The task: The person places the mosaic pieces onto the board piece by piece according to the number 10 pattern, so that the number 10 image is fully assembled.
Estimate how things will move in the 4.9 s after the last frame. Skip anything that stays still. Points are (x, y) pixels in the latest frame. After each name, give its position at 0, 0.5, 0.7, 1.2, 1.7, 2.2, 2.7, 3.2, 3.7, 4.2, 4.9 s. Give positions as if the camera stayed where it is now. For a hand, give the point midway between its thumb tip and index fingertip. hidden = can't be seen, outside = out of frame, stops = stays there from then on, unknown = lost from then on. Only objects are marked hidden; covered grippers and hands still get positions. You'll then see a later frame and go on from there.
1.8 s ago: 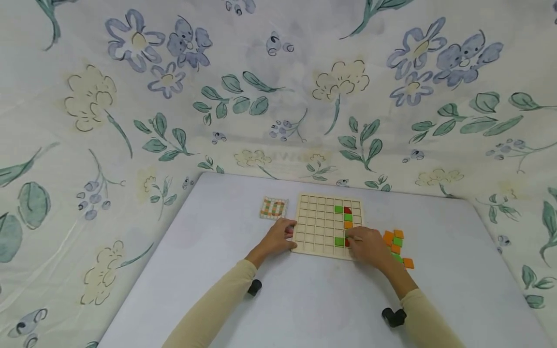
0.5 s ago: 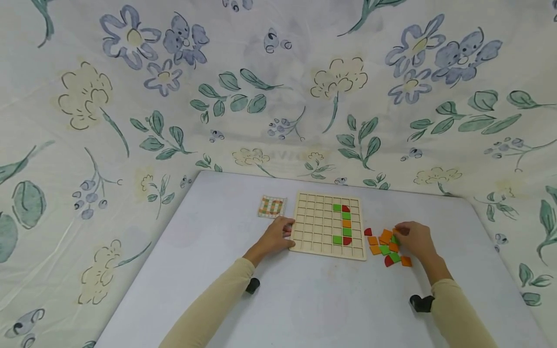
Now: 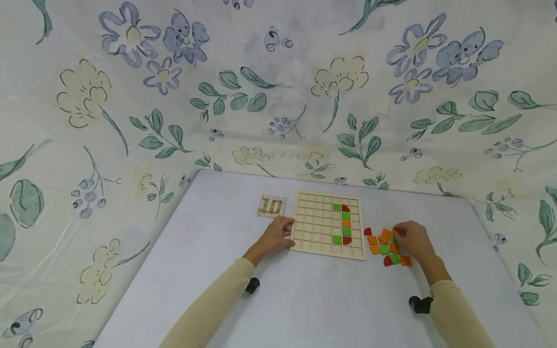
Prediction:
red quarter-circle tile: (367, 231) (367, 231) (367, 229) (368, 229) (372, 226) (372, 224) (370, 225) (363, 222) (330, 235) stops
right hand: (377, 230) (349, 229) (347, 229) (348, 230) (351, 226) (351, 226) (351, 226) (342, 225) (312, 236) (309, 238) (366, 221)

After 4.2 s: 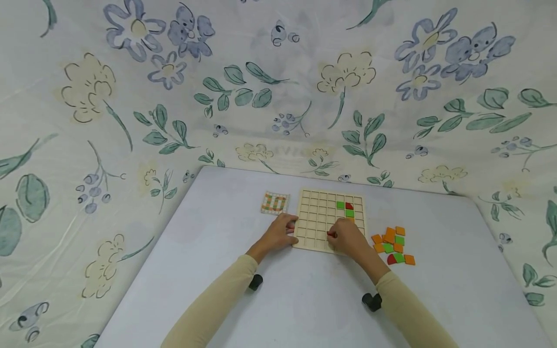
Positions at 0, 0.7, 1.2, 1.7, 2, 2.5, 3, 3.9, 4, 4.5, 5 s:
orange square tile: (400, 231) (400, 231) (400, 231) (398, 232) (389, 224) (339, 226) (384, 220) (394, 224) stops
green square tile: (399, 240) (399, 240) (399, 240) (399, 240) (399, 240) (399, 240) (399, 240) (399, 240) (399, 242) (400, 243) (361, 222)
right hand: (313, 236) (370, 219) (380, 229) (378, 231) (369, 223) (320, 224) (364, 219) (378, 235) (379, 239) (378, 244) (340, 223)

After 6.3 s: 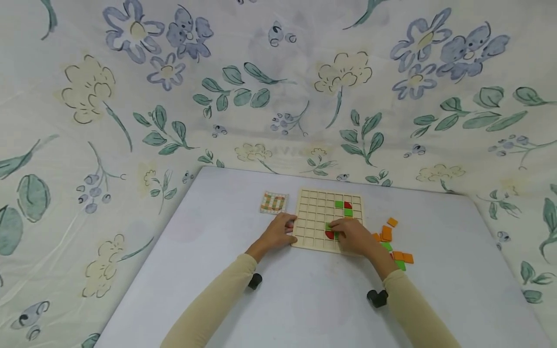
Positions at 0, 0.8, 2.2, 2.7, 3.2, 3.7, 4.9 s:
orange square tile: (393, 222) (391, 221) (335, 215) (329, 218) stops
right hand: (319, 230) (372, 218) (319, 216) (314, 217) (324, 213) (365, 220) (365, 228)

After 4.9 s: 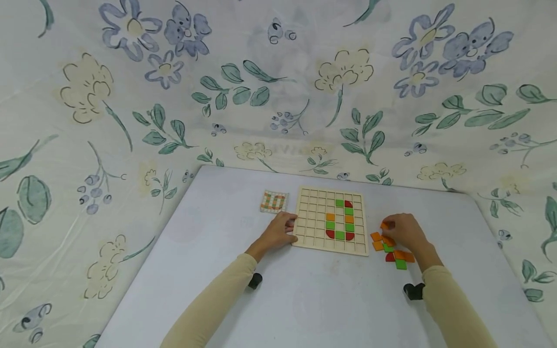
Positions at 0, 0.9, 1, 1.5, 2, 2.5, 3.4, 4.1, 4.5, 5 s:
orange square tile: (386, 225) (363, 209) (351, 205) (354, 209) (380, 216) stops
green square tile: (401, 264) (401, 264) (401, 264) (401, 264) (401, 264) (401, 264) (401, 265) (361, 216) (336, 208) (331, 209)
right hand: (366, 227) (343, 211) (333, 208) (336, 211) (363, 216) (377, 243) (380, 266) (340, 219) (317, 209) (312, 209)

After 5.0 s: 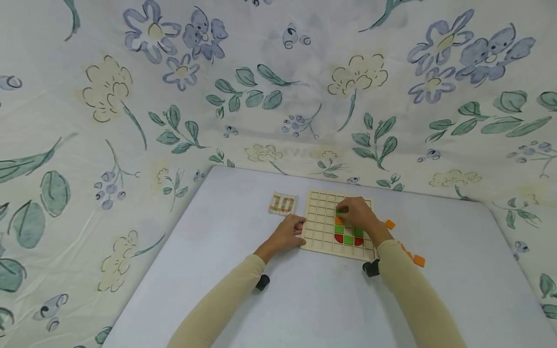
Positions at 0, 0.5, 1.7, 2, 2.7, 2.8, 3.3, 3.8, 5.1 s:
orange square tile: (390, 224) hidden (389, 220) (372, 207) (387, 220) stops
red quarter-circle tile: (399, 263) (399, 263) (399, 263) (399, 263) (399, 263) (399, 263) (399, 264) (396, 262) (362, 212)
right hand: (322, 212) (338, 204) (368, 219) (351, 207) (368, 220) (370, 225) (381, 265) (377, 262) (340, 217)

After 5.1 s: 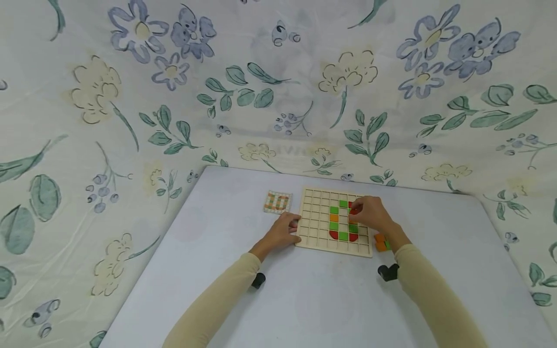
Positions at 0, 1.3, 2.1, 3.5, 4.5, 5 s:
orange square tile: (379, 216) (379, 216) (379, 216) (380, 214) (308, 196) (308, 201)
red quarter-circle tile: (356, 209) (333, 201) (335, 202) (334, 202) hidden hidden
right hand: (334, 214) (319, 200) (316, 204) (361, 213) (291, 198) (292, 202)

